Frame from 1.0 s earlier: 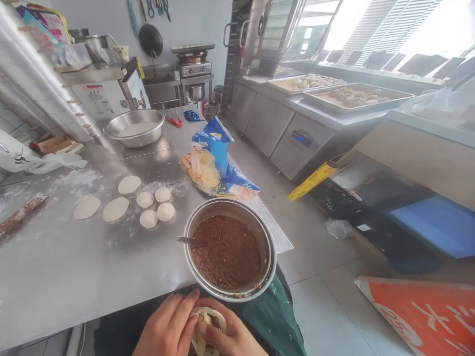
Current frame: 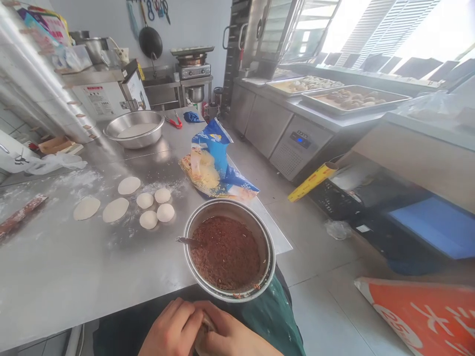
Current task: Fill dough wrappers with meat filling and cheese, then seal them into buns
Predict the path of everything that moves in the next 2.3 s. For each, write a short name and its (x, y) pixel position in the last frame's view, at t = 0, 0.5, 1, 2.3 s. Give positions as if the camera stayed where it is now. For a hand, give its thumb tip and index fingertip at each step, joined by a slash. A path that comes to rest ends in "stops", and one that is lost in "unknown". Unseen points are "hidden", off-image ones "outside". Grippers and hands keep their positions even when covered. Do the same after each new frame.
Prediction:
filled dough bun: (203, 331) (205, 324) (208, 321) (207, 325)
right hand: (204, 344)/(196, 328) (198, 325)/(189, 304) (195, 320)/(196, 321) (201, 323)/(193, 324)

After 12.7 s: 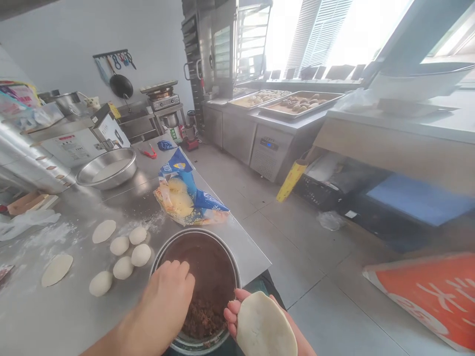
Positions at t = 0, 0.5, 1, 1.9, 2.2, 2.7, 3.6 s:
round dough wrapper: (265, 327) (271, 315) (278, 301) (228, 295) (249, 288) (248, 290) (223, 298)
left hand: (184, 294)/(187, 298) (205, 324)/(210, 314) (199, 312)/(212, 310) unknown

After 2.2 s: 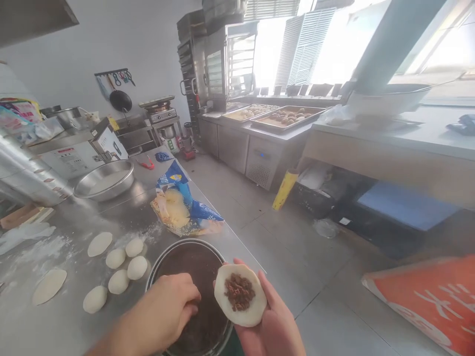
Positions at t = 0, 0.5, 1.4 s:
round dough wrapper: (240, 295) (239, 297) (214, 306)
left hand: (194, 303)/(200, 305) (190, 322)/(206, 326) (199, 296)/(216, 301)
right hand: (255, 268)/(238, 261) (253, 266)/(236, 262) (226, 267)/(210, 267)

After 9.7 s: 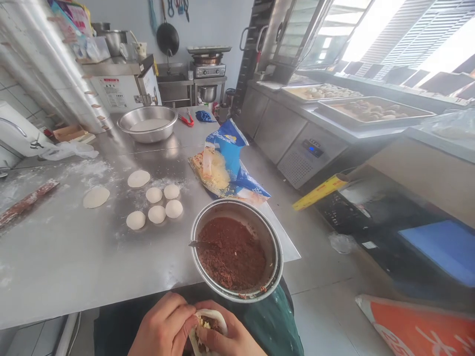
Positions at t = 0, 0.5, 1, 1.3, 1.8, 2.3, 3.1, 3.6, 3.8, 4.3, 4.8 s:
left hand: (190, 316)/(198, 313) (192, 318)/(202, 315) (195, 321)/(206, 313) (194, 314)/(202, 305) (194, 315)/(199, 318) (193, 320)/(205, 311) (195, 317)/(205, 313) (196, 318)/(205, 315) (195, 317)/(205, 305) (194, 316)/(201, 312) (189, 317)/(198, 316)
right hand: (199, 330)/(193, 319) (196, 328)/(194, 324) (202, 338)/(200, 334) (206, 318)/(196, 310) (200, 316)/(195, 318) (203, 339)/(195, 327) (204, 332)/(197, 345) (201, 319)/(193, 313) (204, 319)/(197, 321) (208, 288)/(195, 314) (205, 289)/(193, 312)

